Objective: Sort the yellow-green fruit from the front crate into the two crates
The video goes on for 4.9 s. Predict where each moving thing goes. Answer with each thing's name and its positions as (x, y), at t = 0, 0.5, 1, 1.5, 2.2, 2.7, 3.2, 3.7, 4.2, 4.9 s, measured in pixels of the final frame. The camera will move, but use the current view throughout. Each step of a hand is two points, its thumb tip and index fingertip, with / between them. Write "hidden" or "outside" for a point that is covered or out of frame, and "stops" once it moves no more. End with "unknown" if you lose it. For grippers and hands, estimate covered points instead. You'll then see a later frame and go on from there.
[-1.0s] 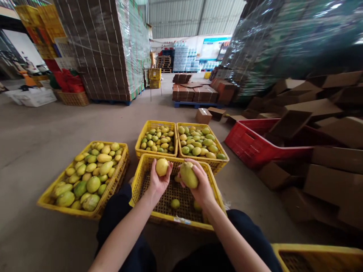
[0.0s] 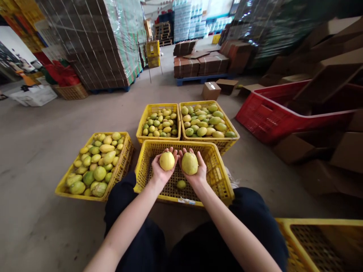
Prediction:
round yellow fruit: (167, 161) (167, 160) (166, 161) (166, 163) (167, 163) (158, 156) (163, 158) (177, 158) hidden hidden
large yellow-green fruit: (189, 163) (189, 164) (188, 164) (188, 165) (187, 164) (180, 176) (177, 182) (206, 171) (218, 183) (224, 129)
left hand: (164, 155)/(166, 148) (162, 154)/(166, 146) (162, 154)/(164, 149) (160, 154)/(164, 152) (162, 152)/(165, 153) (153, 151)/(155, 145) (160, 153)/(164, 153) (176, 149)/(180, 153) (173, 168)/(168, 175) (170, 178)/(168, 173)
right hand: (196, 152)/(192, 149) (195, 152)/(190, 149) (194, 152)/(189, 150) (193, 153)/(188, 150) (193, 153)/(188, 150) (182, 169)/(179, 169) (176, 173)/(176, 174) (208, 165)/(208, 166) (220, 175)/(218, 175) (227, 127)/(224, 125)

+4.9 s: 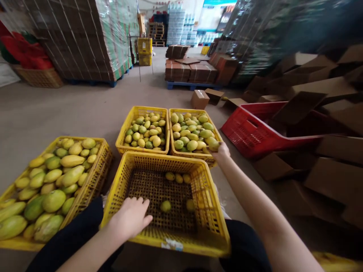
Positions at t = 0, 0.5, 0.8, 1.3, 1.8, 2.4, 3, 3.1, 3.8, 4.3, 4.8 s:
round green fruit: (166, 206) (166, 206) (166, 206) (166, 206) (166, 204) (211, 196) (265, 216) (259, 213) (239, 206) (203, 208) (204, 203)
blemished yellow-green fruit: (170, 176) (170, 176) (170, 176) (170, 176) (170, 176) (170, 176) (170, 176) (170, 176) (170, 182) (140, 199) (130, 180)
left hand: (150, 214)/(148, 202) (152, 211)/(149, 200) (147, 209)/(143, 201) (146, 224)/(145, 219) (166, 212)/(166, 202) (211, 187)/(204, 185) (165, 188)/(166, 182) (166, 186)/(170, 176) (173, 185)/(169, 180) (136, 182)/(150, 182) (126, 166)/(131, 165)
right hand: (218, 143)/(215, 141) (203, 151)/(203, 150) (194, 171)/(193, 167) (199, 189)/(194, 183) (240, 193)/(233, 188) (235, 186)/(225, 186) (272, 198)/(259, 198) (265, 196)/(254, 196) (245, 189)/(235, 190) (201, 191)/(198, 191) (200, 189)/(198, 183)

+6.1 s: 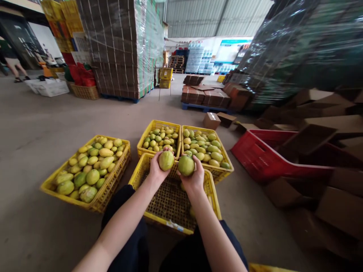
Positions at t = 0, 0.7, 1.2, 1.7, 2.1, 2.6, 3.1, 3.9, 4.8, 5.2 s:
round green fruit: (186, 165) (186, 165) (183, 168) (184, 170) (185, 172) (185, 174) (185, 173) (184, 171) (183, 166) (188, 165)
blemished yellow-green fruit: (166, 160) (172, 159) (170, 161) (168, 163) (169, 167) (168, 169) (168, 168) (167, 166) (169, 160) (166, 160)
left hand: (164, 152)/(165, 148) (165, 153)/(172, 151) (164, 155)/(170, 155) (164, 155)/(167, 156) (164, 157)/(165, 156) (164, 158)/(163, 159) (163, 158)/(162, 158) (163, 158)/(165, 153) (160, 155)/(168, 153) (161, 153)/(168, 151)
right hand: (192, 155)/(185, 155) (191, 161)/(187, 159) (187, 163)/(184, 163) unknown

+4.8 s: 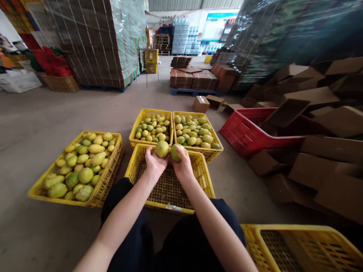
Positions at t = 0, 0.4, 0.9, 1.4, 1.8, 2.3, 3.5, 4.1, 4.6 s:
round green fruit: (177, 153) (181, 152) (181, 153) (175, 154) (179, 153) (179, 151) (182, 153) (183, 147) (177, 149)
left hand: (153, 144)/(161, 142) (153, 142)/(161, 140) (153, 142)/(158, 140) (155, 145)/(160, 144) (156, 145)/(165, 142) (151, 141)/(156, 133) (160, 142)/(162, 140) (150, 137)/(156, 138) (151, 140)/(156, 138)
right hand: (177, 146)/(180, 146) (186, 143)/(181, 148) (186, 143)/(180, 148) (180, 146)/(178, 148) (168, 152)/(179, 148) (167, 153)/(179, 145) (170, 153)/(181, 146) (180, 145)/(182, 144) (168, 155)/(176, 143)

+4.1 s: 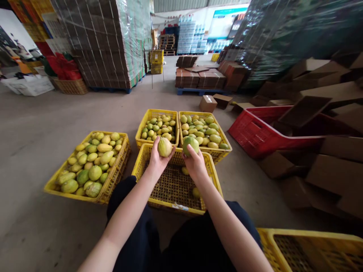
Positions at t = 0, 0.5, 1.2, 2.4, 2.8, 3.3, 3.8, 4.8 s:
round green fruit: (191, 147) (184, 148) (186, 157) hidden hidden hidden hidden hidden
blemished yellow-green fruit: (164, 147) (163, 147) (156, 145) (140, 148) (142, 151) (163, 185) (189, 119) (192, 122)
left hand: (157, 136)/(163, 137) (158, 139)/(163, 137) (152, 141)/(158, 135) (129, 143)/(132, 138) (135, 147)/(139, 143) (170, 178)/(171, 179) (200, 119)/(201, 120) unknown
right hand: (187, 144)/(189, 143) (176, 154)/(183, 143) (189, 147)/(180, 150) (165, 160)/(165, 162) (175, 179)/(173, 174) (179, 203)/(176, 194) (189, 192)/(183, 188) (176, 204)/(174, 192)

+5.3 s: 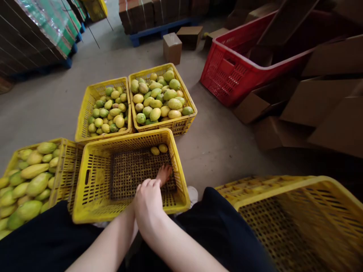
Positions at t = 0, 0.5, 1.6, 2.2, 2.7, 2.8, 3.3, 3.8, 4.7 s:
yellow fruit with green tinge: (148, 167) (116, 163) (65, 168) (80, 158) (54, 161) (46, 163) (42, 171) (39, 172) (39, 186)
oval yellow fruit: (163, 148) (163, 148) hidden (156, 154) (102, 159) (96, 164) (88, 160) (90, 157) (81, 175)
right hand: (143, 188)/(142, 183) (127, 198)/(130, 191) unknown

